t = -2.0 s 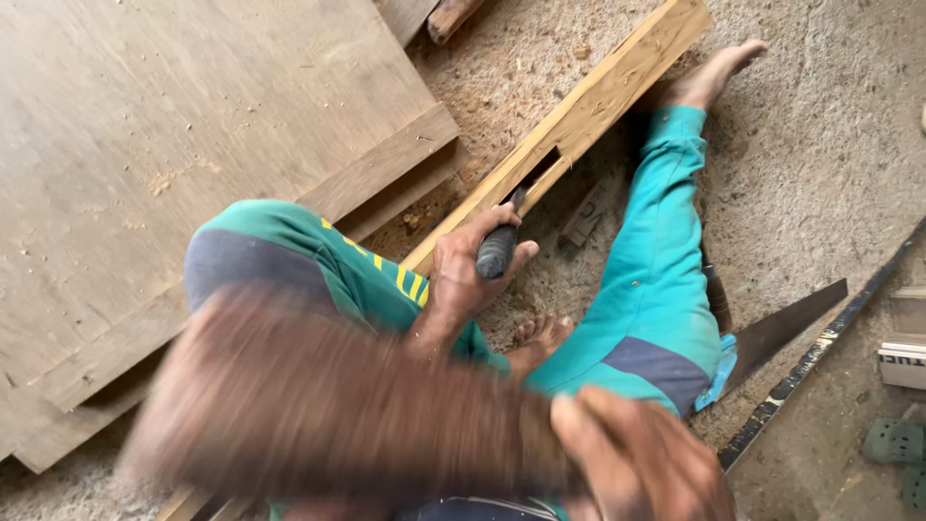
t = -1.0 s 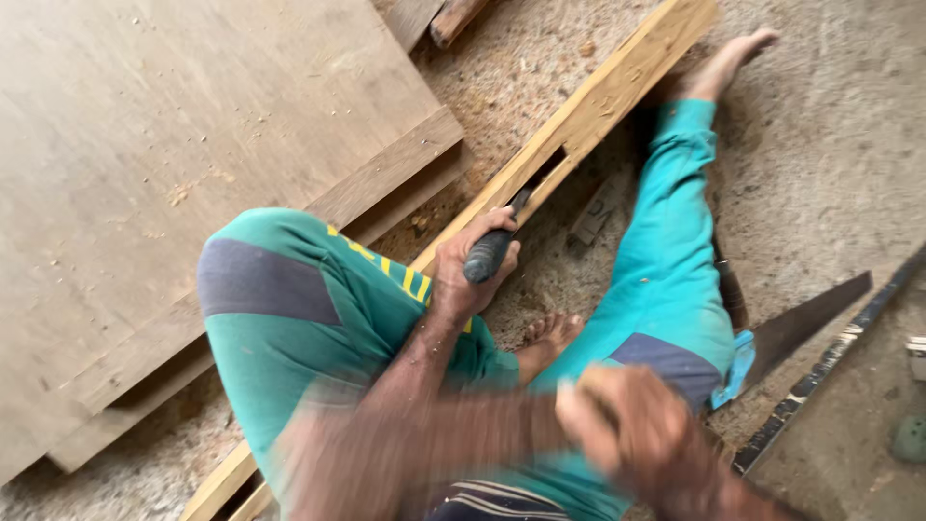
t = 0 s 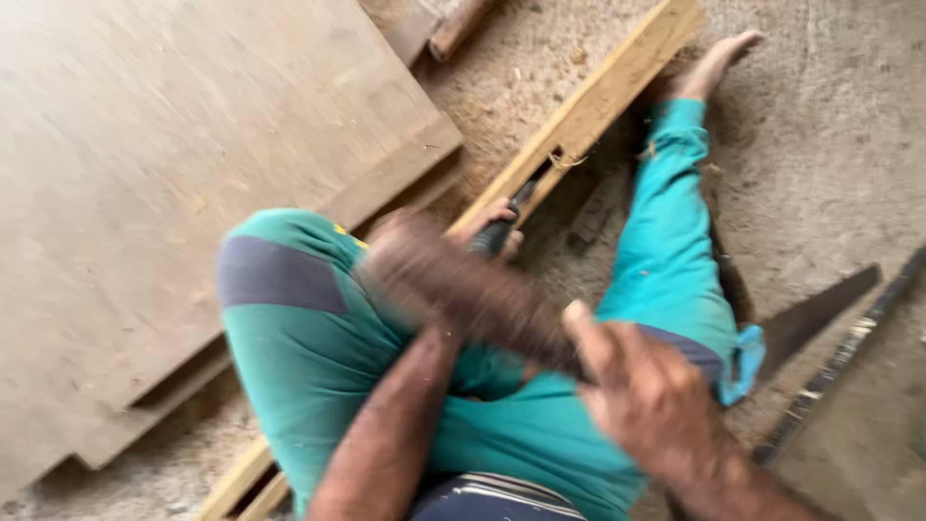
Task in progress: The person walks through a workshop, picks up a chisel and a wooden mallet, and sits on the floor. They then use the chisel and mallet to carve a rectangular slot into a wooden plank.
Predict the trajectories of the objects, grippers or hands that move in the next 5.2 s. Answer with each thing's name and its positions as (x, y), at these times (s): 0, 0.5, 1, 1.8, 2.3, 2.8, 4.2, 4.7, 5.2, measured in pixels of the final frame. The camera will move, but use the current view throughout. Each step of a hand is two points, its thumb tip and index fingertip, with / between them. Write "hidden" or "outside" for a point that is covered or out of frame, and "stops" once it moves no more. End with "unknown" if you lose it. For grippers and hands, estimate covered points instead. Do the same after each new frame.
black-handled chisel: (503, 221) (491, 232) (509, 215) (489, 229) (470, 270) (485, 244) (499, 225) (544, 174) (483, 139)
wooden club mallet: (485, 301) (465, 440) (569, 320) (531, 354) (562, 305) (499, 368) (518, 419) (582, 353) (534, 322)
left hand: (509, 238)/(499, 216) (506, 242)/(497, 214) (535, 225)/(526, 201) (509, 244)/(500, 220) (507, 253)/(502, 230) (506, 249)/(500, 229) (511, 237)/(500, 209) (566, 181)/(556, 157) (508, 148)/(486, 119)
right hand: (582, 379)/(573, 320) (575, 390)/(557, 343) (549, 385)/(573, 348) (508, 368)/(526, 336) (568, 403)/(619, 337) (591, 409)/(591, 364) (606, 391)/(596, 365) (550, 424)/(582, 381) (525, 378)/(550, 320)

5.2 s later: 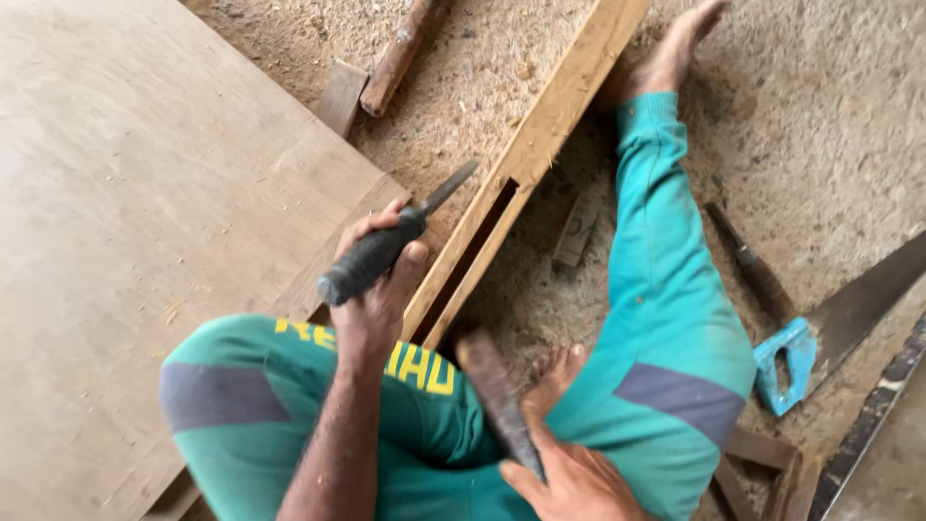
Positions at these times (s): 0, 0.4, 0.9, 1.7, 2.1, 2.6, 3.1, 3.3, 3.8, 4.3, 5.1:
black-handled chisel: (394, 237) (392, 212) (405, 208) (448, 297) (428, 339) (446, 299) (445, 300) (449, 308) (462, 268) (460, 290) (461, 280)
wooden club mallet: (502, 405) (521, 300) (521, 300) (532, 400) (453, 419) (334, 417) (293, 427) (326, 452) (397, 421) (345, 515) outside
left hand: (421, 242)/(395, 215) (417, 220)/(395, 197) (421, 218)/(400, 199) (468, 307)/(456, 280) (459, 317)/(451, 290) (464, 298)/(461, 271) (458, 309)/(443, 283) (469, 316)/(454, 287) (468, 315)/(454, 291) (485, 291)/(464, 271) (478, 287)/(467, 268)
right hand: (510, 460)/(535, 385) (499, 204)/(502, 146) (544, 83)/(580, 39) (525, 447)/(560, 356) (540, 486)/(569, 391) (507, 454)/(485, 378) (492, 463)/(462, 387) (518, 435)/(468, 387) (530, 443)/(518, 370) outside/(513, 463) (537, 436)/(511, 433)

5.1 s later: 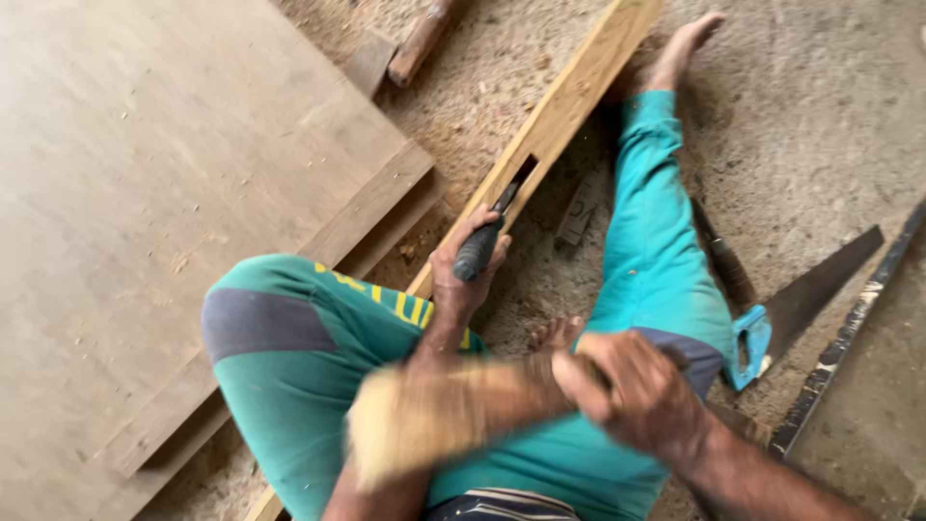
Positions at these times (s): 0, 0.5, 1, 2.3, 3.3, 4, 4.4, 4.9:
black-handled chisel: (488, 233) (507, 179) (473, 241) (483, 244) (505, 127) (566, 127) (551, 130) (587, 84)
wooden club mallet: (485, 405) (602, 375) (589, 374) (469, 349) (716, 271) (731, 208) (623, 82) (667, 303)
left hand: (504, 240)/(494, 222) (538, 170)/(521, 159) (497, 238)/(486, 223) (504, 255)/(491, 238) (546, 131)/(538, 124) (590, 133)/(578, 114) (589, 152)/(577, 118) (608, 106)/(590, 92)
right hand: (571, 365)/(562, 350) (602, 447)/(659, 403) (589, 446)/(639, 393) (576, 373)/(578, 338) (680, 353)/(751, 309) (697, 334)/(760, 291) (643, 178)/(702, 106) (644, 363)/(699, 331)

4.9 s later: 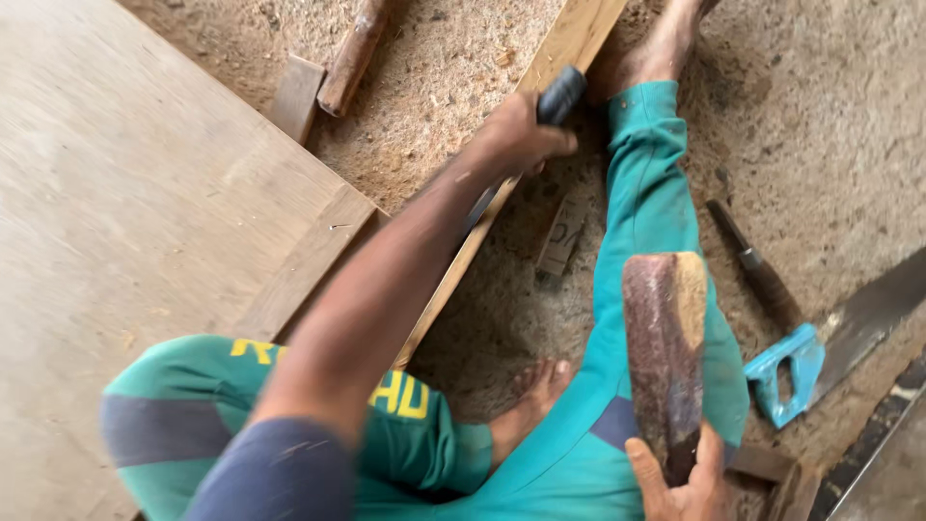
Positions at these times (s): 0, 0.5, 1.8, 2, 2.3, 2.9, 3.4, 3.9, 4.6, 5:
black-handled chisel: (550, 107) (421, 136) (524, 145) (482, 164) (485, 167) (530, 179) (454, 272) (388, 348) (393, 334) (399, 324)
wooden club mallet: (667, 369) (686, 283) (639, 265) (557, 182) (548, 170) (599, 234) (560, 294) (513, 402) (337, 455) (376, 398)
left hand: (578, 134)/(558, 114) (487, 162)/(455, 158) (564, 193)/(555, 160) (546, 195)/(548, 145) (542, 197)/(537, 154) (560, 206)/(569, 176) (486, 280)/(462, 252) (413, 354)/(392, 329) (416, 334)/(389, 314) (420, 332)/(398, 319)
right hand: (634, 447)/(708, 406) (627, 396)/(683, 352) (568, 404)/(684, 336) (557, 329)/(636, 250) (542, 309)/(631, 230) (560, 366)/(641, 298) (550, 414)/(591, 362) (497, 486)/(531, 428) (453, 509)/(414, 438) (464, 475)/(430, 395)

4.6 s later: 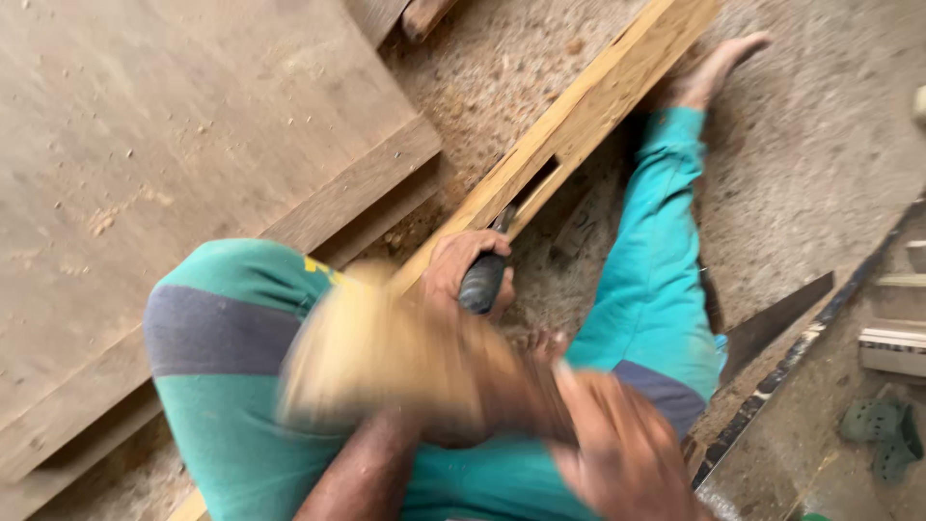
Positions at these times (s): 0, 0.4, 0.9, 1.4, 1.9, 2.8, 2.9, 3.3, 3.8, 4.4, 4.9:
black-handled chisel: (488, 269) (485, 262) (488, 255) (474, 264) (482, 245) (508, 243) (494, 254) (524, 219) (522, 227) (493, 238) (522, 210)
wooden club mallet: (441, 376) (464, 328) (443, 324) (438, 437) (475, 327) (493, 344) (452, 413) (525, 312) (511, 304) (448, 461) (540, 309)
left hand: (507, 274)/(495, 248) (500, 274)/(491, 256) (504, 274)/(497, 257) (492, 279)/(487, 258) (494, 271)/(486, 248) (505, 278)/(500, 242) (507, 271)/(505, 239) (524, 273)/(515, 222) (522, 253)/(520, 216) (505, 251)/(503, 229) (528, 257)/(521, 231)
right hand: (552, 433)/(561, 359) (540, 409)/(545, 327) (523, 436)/(548, 357) (550, 421)/(547, 412) (538, 420)/(555, 338) (565, 448)/(593, 378) (556, 487)/(580, 433) (587, 412)/(626, 336) (594, 401)/(619, 334) (577, 434)/(579, 409) (597, 395)/(617, 323)

